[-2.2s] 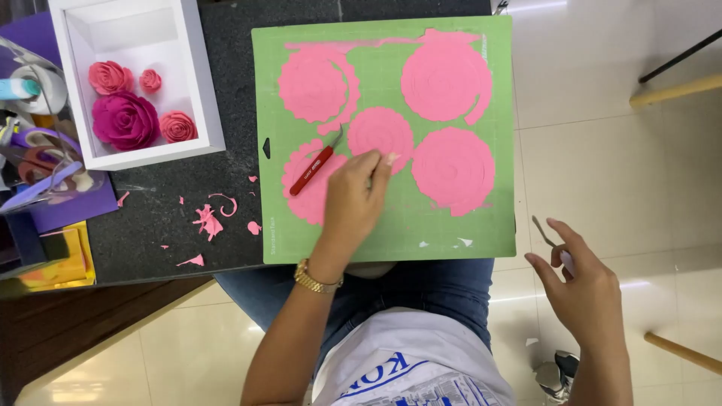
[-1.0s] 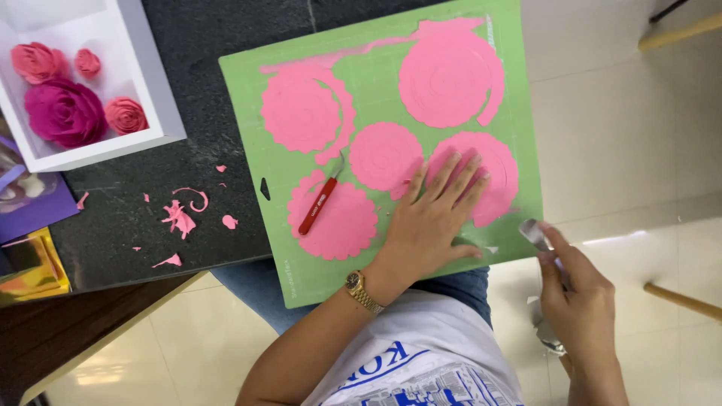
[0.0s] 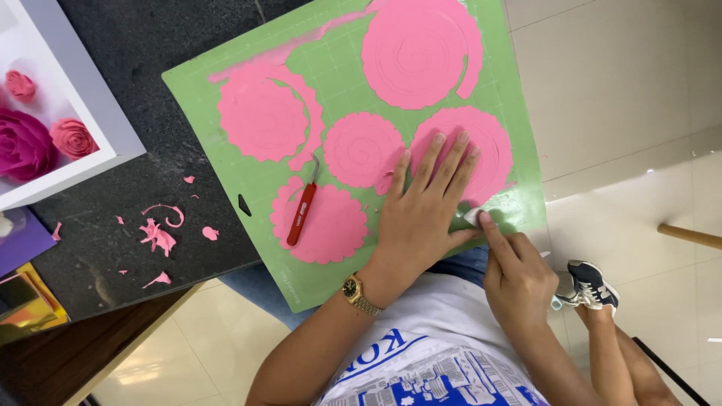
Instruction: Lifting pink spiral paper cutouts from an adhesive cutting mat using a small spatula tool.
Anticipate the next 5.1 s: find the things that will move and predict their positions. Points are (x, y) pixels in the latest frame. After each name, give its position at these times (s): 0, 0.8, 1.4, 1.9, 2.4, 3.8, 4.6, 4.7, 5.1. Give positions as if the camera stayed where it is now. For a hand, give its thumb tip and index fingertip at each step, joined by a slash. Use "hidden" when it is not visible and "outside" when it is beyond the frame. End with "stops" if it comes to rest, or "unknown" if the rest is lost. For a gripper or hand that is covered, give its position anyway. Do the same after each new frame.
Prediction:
green adhesive cutting mat: (361, 130) (360, 125) (361, 132) (402, 169) (423, 211) (417, 212) (417, 220) (418, 220) (413, 215)
small craft spatula: (508, 254) (493, 247) (537, 252) (526, 270) hidden (522, 328) (535, 342) stops
pink spiral paper cutout: (464, 155) (464, 155) (464, 155) (464, 155) (507, 186) (500, 191) (495, 190) (495, 190) (488, 187)
left hand: (487, 226)/(475, 146) (472, 223)/(478, 148) (481, 240)/(476, 149) (502, 226)/(523, 201) (544, 257)/(547, 239) (542, 265)/(537, 243) (523, 261)/(531, 240) (522, 260)/(531, 240) (528, 258)/(525, 234)
right hand: (503, 238)/(485, 214) (490, 233)/(476, 213) (506, 230)/(543, 206) (528, 208)/(541, 212) (553, 262)/(569, 235) (535, 261)/(540, 234) (533, 257)/(540, 266) stops

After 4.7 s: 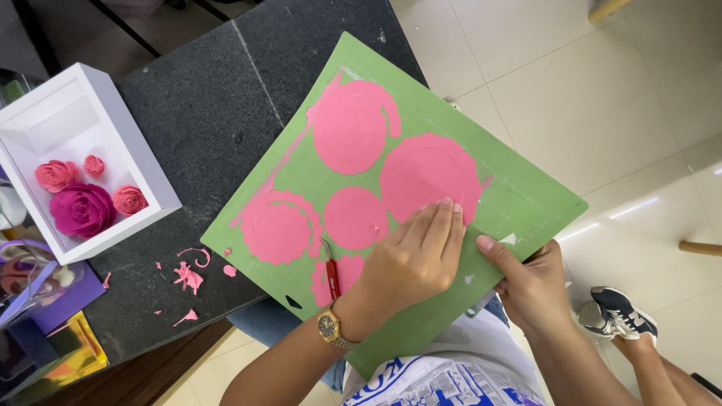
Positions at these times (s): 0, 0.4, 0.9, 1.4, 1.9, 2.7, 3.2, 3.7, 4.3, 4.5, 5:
green adhesive cutting mat: (377, 210) (374, 209) (375, 210) (358, 212) (347, 208) (346, 207) (345, 206) (345, 206) (344, 203) stops
small craft spatula: (485, 300) (482, 300) (483, 302) (481, 280) (518, 247) (490, 243) (496, 243) (496, 249) (487, 210) (482, 213) (480, 214)
pink spiral paper cutout: (429, 180) (426, 180) (426, 181) (412, 175) (405, 170) stops
left hand: (451, 225)/(459, 211) (460, 227)/(455, 209) (451, 225)/(454, 215) (441, 201)/(446, 207) (431, 196)/(429, 187) (446, 220)/(424, 166) (448, 219)/(424, 165) (446, 221)/(423, 166) (436, 212)/(423, 166) (444, 225)/(421, 167) (446, 224)/(419, 167)
right hand: (471, 229)/(478, 236) (469, 229)/(476, 236) (467, 234)/(475, 240) (456, 219)/(468, 228) (499, 234)/(492, 222) (474, 225)/(456, 210) (477, 222)/(456, 210) (468, 228)/(454, 214) (468, 201)/(447, 197) (463, 204)/(446, 197) (469, 200)/(447, 194)

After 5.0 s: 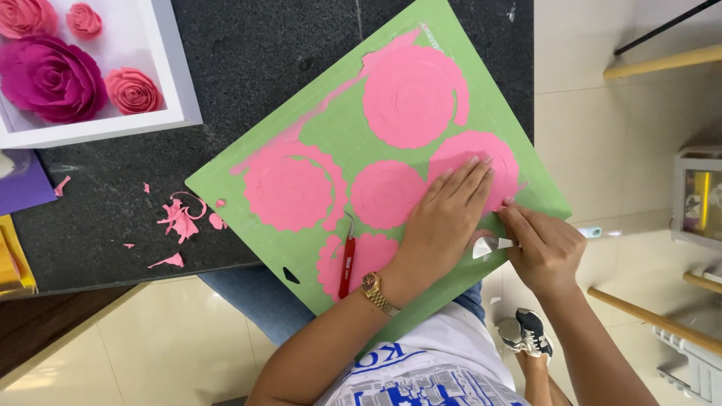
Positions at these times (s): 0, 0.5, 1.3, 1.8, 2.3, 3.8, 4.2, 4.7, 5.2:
small craft spatula: (532, 240) (532, 240) (530, 236) (545, 231) (540, 231) (551, 266) (550, 264) (539, 271) (547, 272)
left hand: (487, 237)/(490, 173) (481, 237)/(491, 174) (481, 237)/(491, 175) (486, 224)/(492, 170) (506, 199)/(502, 194) (496, 223)/(493, 155) (500, 216)/(495, 151) stops
right hand: (522, 222)/(504, 209) (521, 220)/(506, 208) (516, 211)/(507, 202) (530, 211)/(507, 205) (520, 207)/(505, 203) (534, 237)/(516, 210) (526, 245)/(510, 211) (519, 248)/(509, 211) (528, 245)/(510, 211)

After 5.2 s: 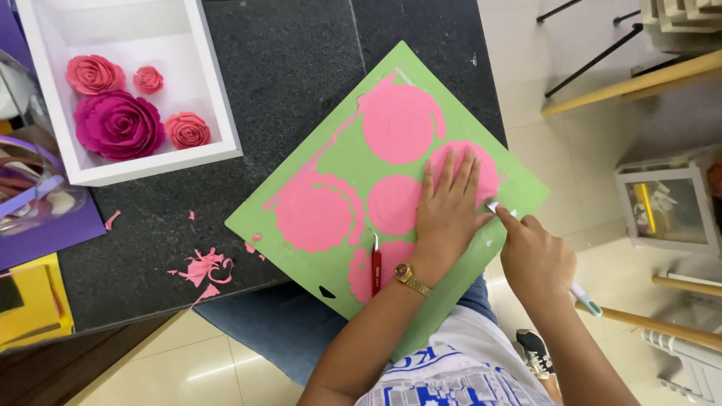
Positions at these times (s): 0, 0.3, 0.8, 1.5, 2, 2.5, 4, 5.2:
green adhesive cutting mat: (391, 200) (391, 200) (391, 200) (387, 193) (400, 163) (403, 158) (402, 151) (402, 151)
small craft spatula: (540, 256) (542, 248) (529, 249) (540, 214) (539, 223) (538, 223) (538, 227) (535, 217)
left hand: (493, 214)/(477, 161) (491, 215)/(477, 160) (489, 213)/(474, 160) (479, 222)/(484, 166) (473, 220)/(484, 176) (479, 224)/(484, 183) stops
right hand: (519, 236)/(498, 210) (521, 233)/(500, 202) (510, 232)/(498, 200) (503, 208)/(492, 200) (518, 211)/(503, 202) (518, 210)/(503, 212) (498, 211)/(503, 201) (506, 199)/(506, 197)

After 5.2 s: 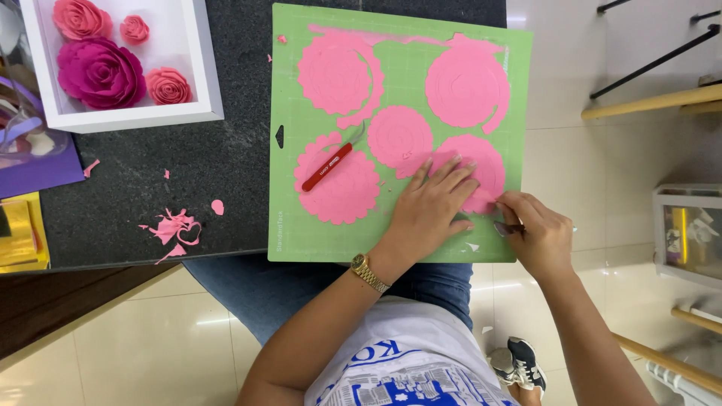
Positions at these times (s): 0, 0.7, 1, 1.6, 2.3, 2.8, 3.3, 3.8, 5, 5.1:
green adhesive cutting mat: (398, 138) (398, 138) (398, 138) (398, 136) (406, 131) (404, 126) (403, 129) (405, 129) (414, 138) (414, 138)
left hand: (466, 229)/(475, 184) (466, 229)/(475, 184) (465, 229)/(476, 177) (462, 233)/(480, 170) (458, 222)/(462, 205) (460, 211)/(458, 208) (485, 218)/(476, 201) (482, 209)/(469, 214) (471, 224)/(468, 214) (475, 226)/(476, 206)
right hand: (500, 204)/(501, 203) (511, 205)/(498, 201) (514, 198)/(501, 198) (513, 194)/(505, 197) (500, 212)/(503, 198) (498, 205)/(495, 208) (502, 205)/(497, 207) (498, 208)/(494, 210) stops

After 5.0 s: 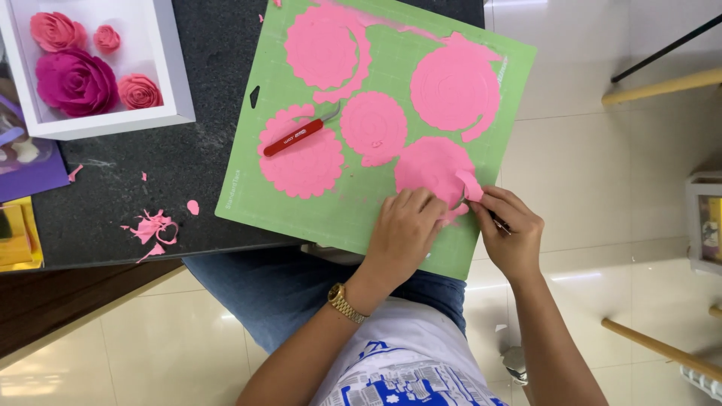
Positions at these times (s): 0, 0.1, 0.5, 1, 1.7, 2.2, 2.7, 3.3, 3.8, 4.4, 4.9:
green adhesive cutting mat: (375, 127) (375, 127) (375, 127) (375, 127) (375, 127) (375, 127) (375, 127) (375, 127) (375, 127) (367, 157) (397, 148)
small craft spatula: (496, 221) (496, 219) (503, 209) (519, 184) (497, 235) (506, 240) (495, 225) (489, 210) (514, 230) (513, 184) (532, 231)
pink spiral paper cutout: (435, 176) (435, 175) (434, 174) (432, 175) (424, 193) (422, 197) (424, 194) (414, 190) (414, 191) (411, 193) (405, 198)
small torn pink paper scrap: hidden hidden hidden (439, 207) (399, 264) (399, 264) (399, 264) (399, 264) (399, 264) hidden hidden
left hand: (448, 222)/(443, 212) (453, 224)/(451, 203) (456, 215)/(454, 222) (447, 224)/(448, 218) (432, 198)/(444, 186) (454, 201)/(461, 196) (461, 199)/(462, 194) (462, 205)/(458, 210) (468, 210)/(464, 205) (450, 211)/(447, 204) (443, 236)/(444, 227)
right hand: (474, 201)/(473, 197) (474, 199)/(474, 194) (489, 187)/(484, 182) (494, 170)/(480, 178) (461, 224)/(473, 214) (466, 220)/(474, 201) (469, 200)/(473, 194) (474, 206)/(471, 204) (484, 210)/(484, 213) (492, 156)/(499, 158) (515, 228)/(543, 223)

